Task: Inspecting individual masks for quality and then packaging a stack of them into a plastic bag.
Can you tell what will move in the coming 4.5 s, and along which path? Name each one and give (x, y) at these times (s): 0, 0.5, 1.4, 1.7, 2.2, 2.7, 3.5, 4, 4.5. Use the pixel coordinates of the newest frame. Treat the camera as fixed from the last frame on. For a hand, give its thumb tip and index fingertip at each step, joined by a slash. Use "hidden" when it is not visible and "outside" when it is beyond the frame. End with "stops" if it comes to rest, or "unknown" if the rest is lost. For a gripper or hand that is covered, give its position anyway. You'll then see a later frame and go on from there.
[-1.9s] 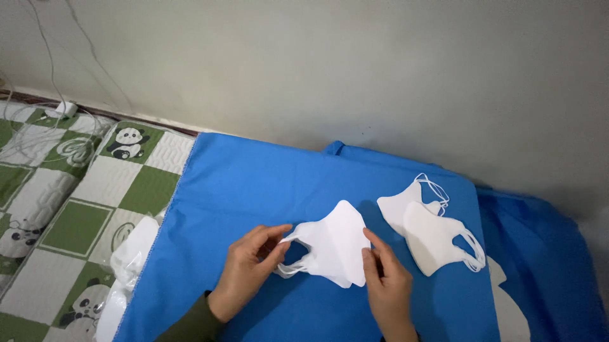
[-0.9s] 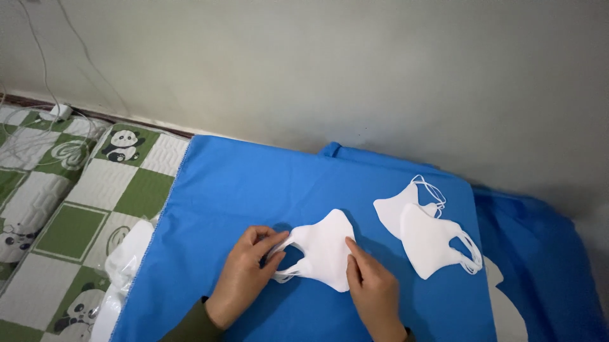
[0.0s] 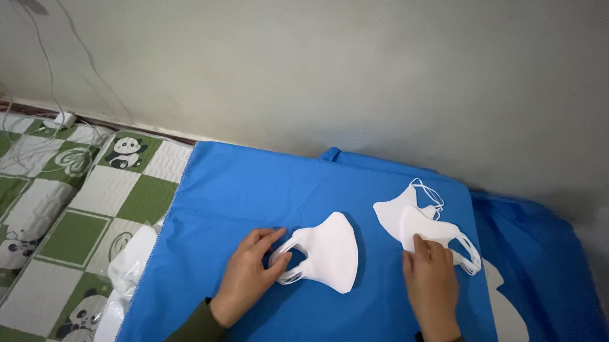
white face mask: (428, 235) (429, 235) (438, 233) (357, 259) (334, 251) (327, 251) stops
left hand: (288, 257)/(283, 231) (289, 258)/(284, 232) (293, 261)/(286, 226) (303, 300)/(296, 221) (282, 257)/(289, 233) (284, 258)/(289, 234) (281, 257)/(288, 237) (289, 258)/(286, 232) (288, 257)/(285, 233)
right hand: (404, 256)/(416, 236) (412, 253)/(420, 234) (449, 252)/(455, 230) (392, 289)/(398, 261) (364, 260)/(369, 236) (354, 261)/(357, 239) (349, 262)/(352, 241) (394, 255)/(411, 233) (408, 254)/(417, 235)

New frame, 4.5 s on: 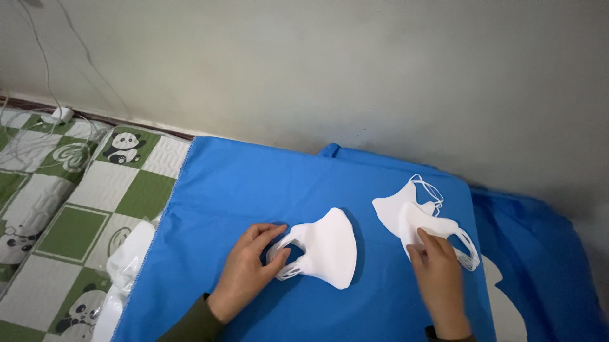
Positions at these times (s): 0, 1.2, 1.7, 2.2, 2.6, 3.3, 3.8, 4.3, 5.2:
white face mask: (428, 230) (428, 227) (431, 228) (434, 227) (340, 254) (329, 247) stops
white face mask: hidden hidden hidden (425, 239) (425, 239) (425, 239) (425, 239) (427, 231) (395, 250)
left hand: (287, 253)/(284, 229) (289, 255)/(285, 230) (287, 255)/(285, 229) (292, 256)/(288, 223) (291, 280)/(294, 224) (282, 259)/(288, 232) (280, 255)/(287, 232) (290, 257)/(284, 226) (297, 280)/(294, 218)
right hand: (408, 250)/(417, 231) (402, 249)/(418, 227) (420, 243)/(420, 228) (446, 249)/(453, 238) (376, 275)/(374, 253) (355, 258)/(361, 235) (351, 261)/(351, 238) (399, 250)/(420, 229) (419, 290)/(423, 274)

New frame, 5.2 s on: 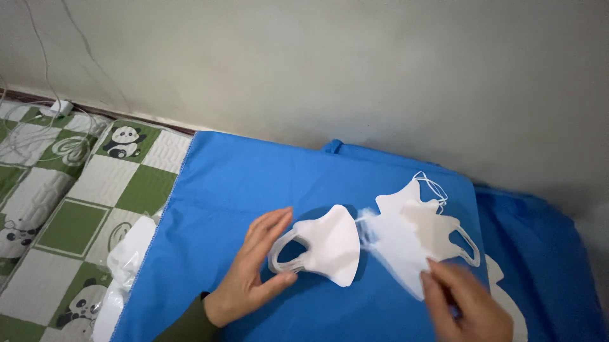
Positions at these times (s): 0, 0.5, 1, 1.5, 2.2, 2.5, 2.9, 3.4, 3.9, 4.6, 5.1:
white face mask: (398, 249) (344, 243) (328, 246) (326, 247) (329, 247) (329, 247) (329, 247) (329, 247) (329, 247) (329, 247) hidden
white face mask: (433, 234) (433, 234) (433, 234) (433, 234) (433, 234) (429, 229) (430, 226) (431, 225) (431, 225) (353, 263) (331, 248)
left hand: (299, 278)/(296, 216) (286, 251)/(292, 224) (281, 255)/(288, 229) (279, 255)/(285, 234) (288, 257)/(282, 228) (288, 258)/(282, 227) (288, 257)/(283, 226) (287, 257)/(282, 226) (288, 258)/(282, 226) (293, 298)/(293, 220) (283, 255)/(290, 231)
right hand: (421, 289)/(425, 273) (372, 253)/(378, 229) (354, 257)/(358, 234) (352, 261)/(350, 238) (401, 248)/(422, 227) (407, 249)/(419, 231) (411, 241)/(418, 229) (413, 238)/(420, 230) (407, 239)/(417, 230) (385, 296)/(384, 287) (362, 255)/(364, 232)

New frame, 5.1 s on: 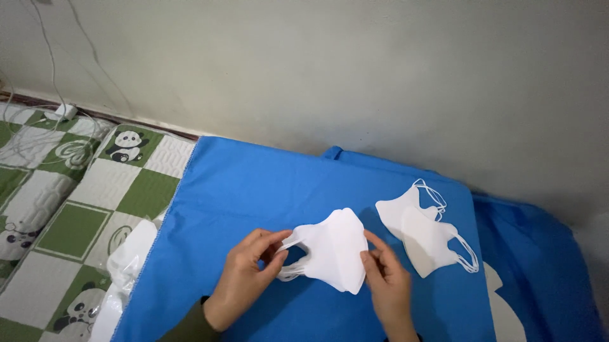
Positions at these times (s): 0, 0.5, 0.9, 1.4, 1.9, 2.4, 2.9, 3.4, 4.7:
white face mask: (429, 241) (429, 241) (429, 241) (429, 241) (431, 233) (432, 232) (442, 237) (359, 262) (327, 248)
left hand: (285, 256)/(292, 232) (282, 258)/(287, 232) (280, 254)/(287, 236) (286, 256)/(286, 231) (290, 255)/(286, 229) (289, 256)/(285, 229) (293, 257)/(288, 223) (298, 298)/(300, 228) (280, 256)/(289, 234)
right hand: (363, 257)/(366, 235) (354, 258)/(355, 237) (353, 260)/(353, 238) (389, 254)/(398, 230) (407, 252)/(421, 232) (415, 245)/(421, 239) (452, 247)/(459, 243) (397, 283)/(393, 277) (354, 258)/(356, 237)

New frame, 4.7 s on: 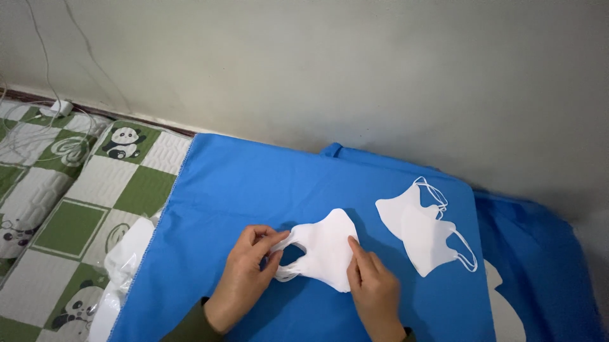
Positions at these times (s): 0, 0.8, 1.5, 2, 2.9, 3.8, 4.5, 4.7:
white face mask: (428, 240) (426, 233) (451, 231) (346, 250) (330, 247) hidden hidden hidden
stack of white face masks: (326, 252) (326, 252) (326, 252) (326, 252) (327, 248) (320, 297) (325, 308) (327, 308)
left hand: (279, 257)/(288, 235) (289, 258)/(284, 226) (290, 253)/(285, 217) (292, 248)/(300, 227) (328, 236)/(309, 209) (315, 303)/(316, 278) (326, 311)/(321, 273) (319, 308)/(321, 273)
right hand: (353, 259)/(356, 238) (400, 250)/(416, 235) (468, 250)/(473, 230) (370, 252)/(377, 225) (339, 255)/(359, 229) (323, 316)/(339, 274) (325, 331)/(354, 274) (324, 332)/(350, 277)

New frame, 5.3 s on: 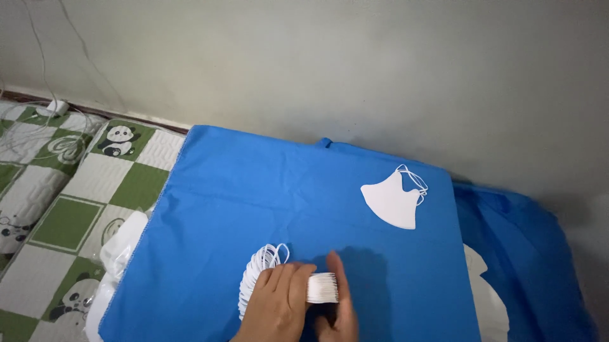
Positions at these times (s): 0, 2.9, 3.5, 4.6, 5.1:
stack of white face masks: (313, 287) (312, 266) (312, 266) (309, 281) (289, 257)
clear plastic bag: hidden (458, 278) (308, 194) (286, 194) (288, 195)
left hand: (310, 292)/(313, 267) (320, 283)/(319, 209) (261, 219)/(259, 198) (270, 217)/(277, 199) (276, 218)/(281, 214)
right hand: (326, 330)/(330, 263) (507, 276)/(519, 243) (360, 161)/(370, 131) (317, 287)/(330, 265) (298, 259)/(295, 232)

